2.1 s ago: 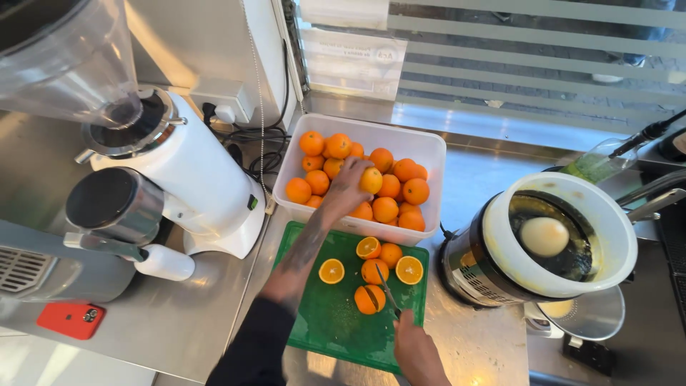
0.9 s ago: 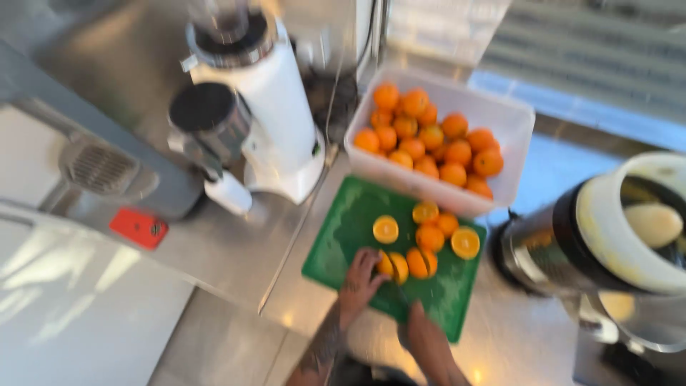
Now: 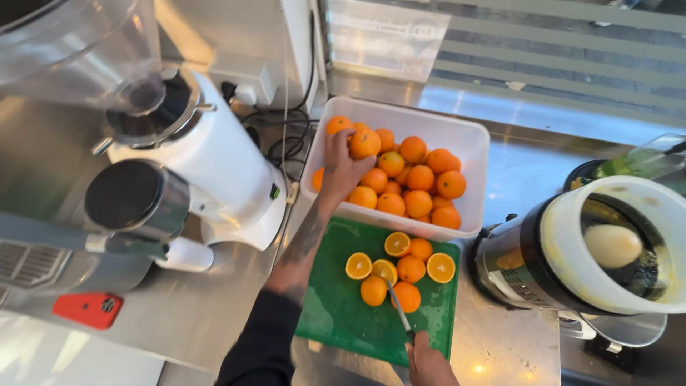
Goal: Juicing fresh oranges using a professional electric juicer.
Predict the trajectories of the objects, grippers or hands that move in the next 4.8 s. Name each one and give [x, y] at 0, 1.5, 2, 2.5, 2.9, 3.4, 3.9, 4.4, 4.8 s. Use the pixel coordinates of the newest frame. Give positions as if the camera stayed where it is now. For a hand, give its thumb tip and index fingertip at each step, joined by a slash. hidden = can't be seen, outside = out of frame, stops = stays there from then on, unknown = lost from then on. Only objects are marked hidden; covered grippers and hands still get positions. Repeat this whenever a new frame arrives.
black-handled knife: [402, 314] [370, 314] [376, 312] [382, 309] [328, 315] [337, 313] [345, 311] [401, 328] [393, 334]
orange, later a seeded half: [364, 143] [343, 270] [345, 263] stops
orange: [339, 128] [339, 128] [331, 122] [320, 243] [326, 296] [337, 295] [335, 287] [343, 285] [343, 285]
left hand: [372, 159]/[353, 132] [340, 289]/[328, 267] [338, 128]/[345, 118] [334, 263]/[303, 237] [336, 309]/[310, 290] [334, 307]/[319, 282] [333, 309]/[320, 284] [330, 182]/[321, 159] [327, 173]/[324, 169]
right hand: [409, 350]/[419, 346] [388, 340]/[390, 332] unknown

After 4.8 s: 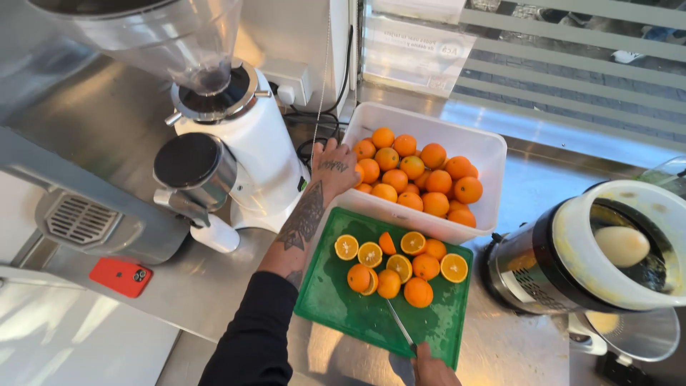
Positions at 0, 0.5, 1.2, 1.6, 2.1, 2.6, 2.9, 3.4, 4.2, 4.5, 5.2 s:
black-handled knife: [402, 327] [408, 325] [340, 288] [335, 290] [341, 298] [373, 327] [387, 326] [414, 326] stops
orange, later a half: [352, 175] [344, 174] [319, 283] [324, 283] [325, 286] [313, 285] [383, 303] [640, 334] [638, 233] [632, 223] [657, 225]
left hand: [352, 166]/[350, 163] [347, 181]/[345, 169] [324, 296]/[308, 276] [327, 298]/[313, 281] [327, 300]/[315, 284] [323, 296]/[307, 281] [382, 320]/[373, 281] [629, 370]/[650, 303] [625, 225]/[631, 222] [626, 220]/[616, 220] [649, 218]/[647, 211]
right hand: [412, 358]/[421, 349] [417, 359]/[428, 350] [353, 315]/[362, 314] [346, 313]/[351, 309] [354, 315]/[355, 312] [393, 345]/[396, 341] [397, 338]/[404, 321] [679, 376]/[632, 302] [609, 236]/[650, 227] [608, 228]/[643, 218] [642, 228]/[680, 233]

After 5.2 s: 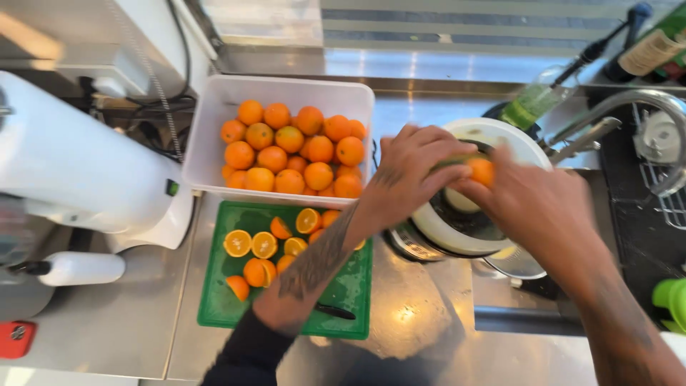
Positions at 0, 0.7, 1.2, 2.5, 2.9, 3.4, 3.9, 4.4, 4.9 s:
orange, later a half: [479, 172] [414, 315] [414, 315] [414, 315] hidden hidden hidden hidden hidden
split orange, later a half: [315, 267] [315, 267] hidden [308, 274] [323, 280] [428, 297] [469, 177] [469, 179] [470, 158]
orange half: hidden hidden hidden hidden hidden [342, 305] [332, 289] stops
orange half: [359, 243] [400, 283] [470, 185] [432, 298] [417, 307] stops
left hand: [459, 173]/[459, 164] [406, 307]/[405, 258] [448, 200]/[469, 164] [325, 304]/[324, 259] [320, 301]/[317, 269] [346, 329]/[341, 286] [413, 223]/[413, 204] [460, 174]/[468, 167] [465, 157]/[469, 154]
right hand: [466, 178]/[505, 173] [419, 303]/[438, 273] [449, 210]/[493, 174] [423, 310]/[448, 296] [356, 302]/[370, 282] [432, 290]/[412, 281] [449, 198]/[495, 170] [451, 188]/[486, 173] [457, 175]/[487, 164]

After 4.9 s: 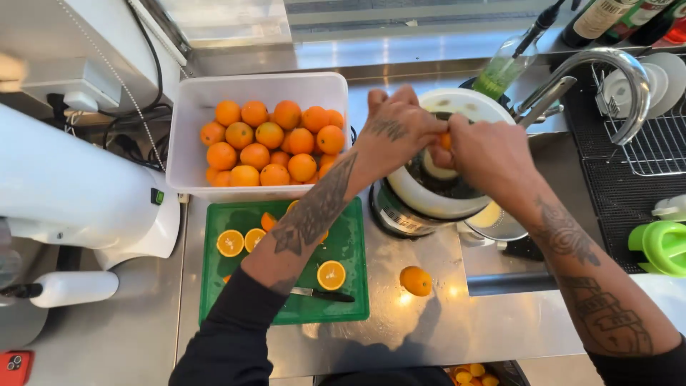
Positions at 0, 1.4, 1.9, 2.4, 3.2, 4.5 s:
split orange, later a half: [445, 140] [410, 268] stops
orange half: [331, 274] [445, 164] [437, 169] [482, 243] [415, 304] [415, 304]
split orange, later a half: hidden hidden hidden hidden [346, 275] [443, 174]
left hand: [438, 138]/[442, 135] [437, 161]/[445, 148] [432, 175]/[425, 170] [352, 219]/[331, 206] [342, 285]/[345, 265] [438, 165]/[431, 170]
right hand: [433, 156]/[460, 144] [441, 171]/[460, 146] [432, 179]/[455, 161] [463, 255]/[503, 236] [343, 301]/[345, 253] [446, 176]/[463, 158]

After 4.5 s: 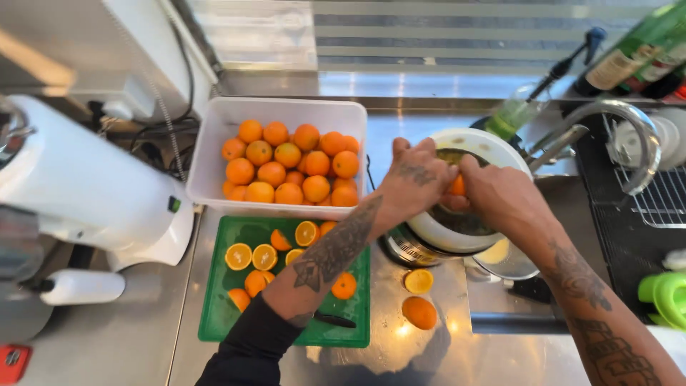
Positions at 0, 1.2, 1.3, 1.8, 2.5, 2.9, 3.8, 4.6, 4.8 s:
split orange, later a half: [457, 184] [410, 305] [406, 310] [393, 332] stops
orange half: [343, 285] [344, 283] [360, 283] [464, 181] [451, 176] [475, 191] [418, 309] stops
orange half: [328, 227] [328, 227] [328, 227] [328, 227] hidden hidden [382, 262] [459, 176] [454, 180]
left hand: [453, 175]/[445, 179] [350, 295]/[341, 265] [364, 298]/[358, 266] [430, 203]/[463, 161] [439, 173]/[443, 174] [407, 192]/[412, 173] [381, 276]/[374, 242] [449, 173]/[450, 172] [444, 175]/[451, 173]
right hand: [459, 186]/[477, 170] [395, 318]/[426, 295] [382, 311]/[404, 285] [443, 193]/[488, 165] [435, 188]/[469, 170] [463, 202]/[500, 192] [388, 285]/[413, 249] [438, 185]/[474, 168] [440, 188]/[471, 171]

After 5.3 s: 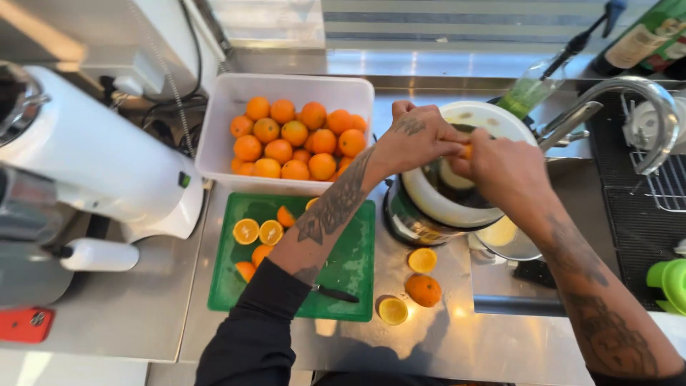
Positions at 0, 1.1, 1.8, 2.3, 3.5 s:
yellowish orange, later a half: [301, 241] [301, 241] [301, 241] hidden [384, 265]
orange half: [466, 151] [422, 293] [422, 293] [422, 293] hidden
orange half: [313, 204] [420, 253] [468, 167] [455, 161] [422, 319]
left hand: [461, 151]/[468, 144] [420, 274]/[407, 233] [458, 169]/[467, 157] [448, 158]/[454, 157] [397, 288]/[380, 236]
right hand: [450, 166]/[481, 157] [419, 264]/[431, 226] [451, 183]/[483, 160] [435, 179]/[471, 158] [402, 291]/[424, 252]

